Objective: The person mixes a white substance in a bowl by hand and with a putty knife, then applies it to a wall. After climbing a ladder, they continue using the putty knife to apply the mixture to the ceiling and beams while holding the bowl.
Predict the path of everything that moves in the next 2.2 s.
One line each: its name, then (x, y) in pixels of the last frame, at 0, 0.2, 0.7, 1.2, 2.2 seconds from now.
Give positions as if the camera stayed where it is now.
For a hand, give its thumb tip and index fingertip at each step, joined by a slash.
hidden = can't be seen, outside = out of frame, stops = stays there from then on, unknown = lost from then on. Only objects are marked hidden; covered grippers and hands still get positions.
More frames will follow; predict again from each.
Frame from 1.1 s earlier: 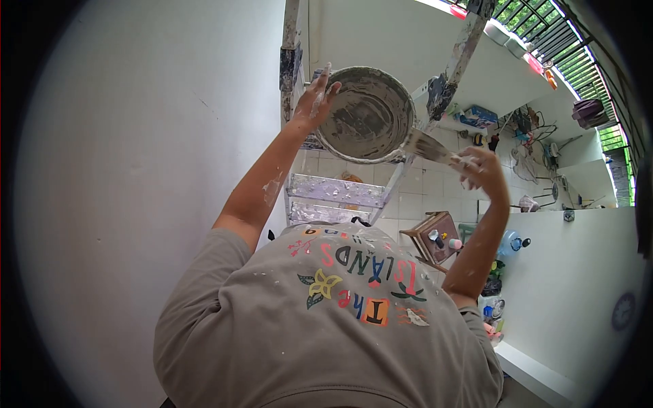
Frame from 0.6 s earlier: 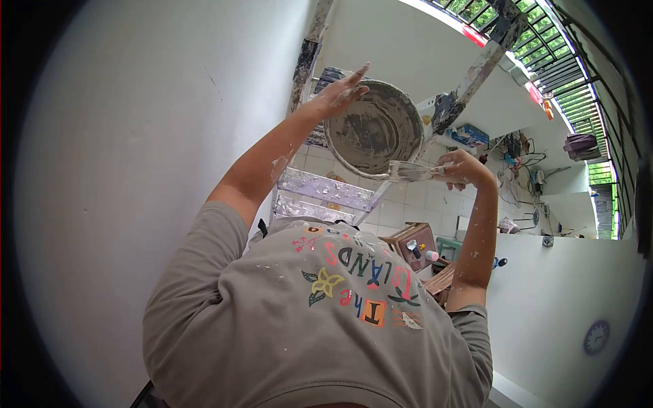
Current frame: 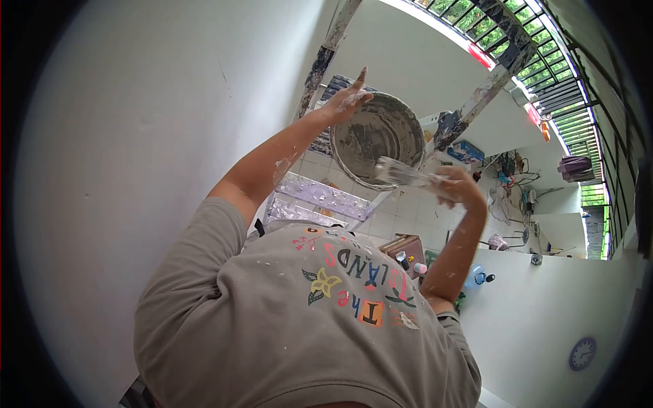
round plaster-coated bowl: (377, 141) (376, 143) (373, 134) (397, 137) (376, 129)
putty knife: (408, 176) (436, 182) (400, 182) (363, 206) (428, 178)
left hand: (371, 96)/(363, 67) (370, 102)/(353, 65) (380, 115)/(366, 62) (411, 147)/(410, 93) (360, 88)/(354, 74)
right hand: (431, 178)/(431, 185) (455, 179)/(456, 186) (409, 202)/(413, 186) (374, 225)/(374, 215) (441, 206)/(435, 188)

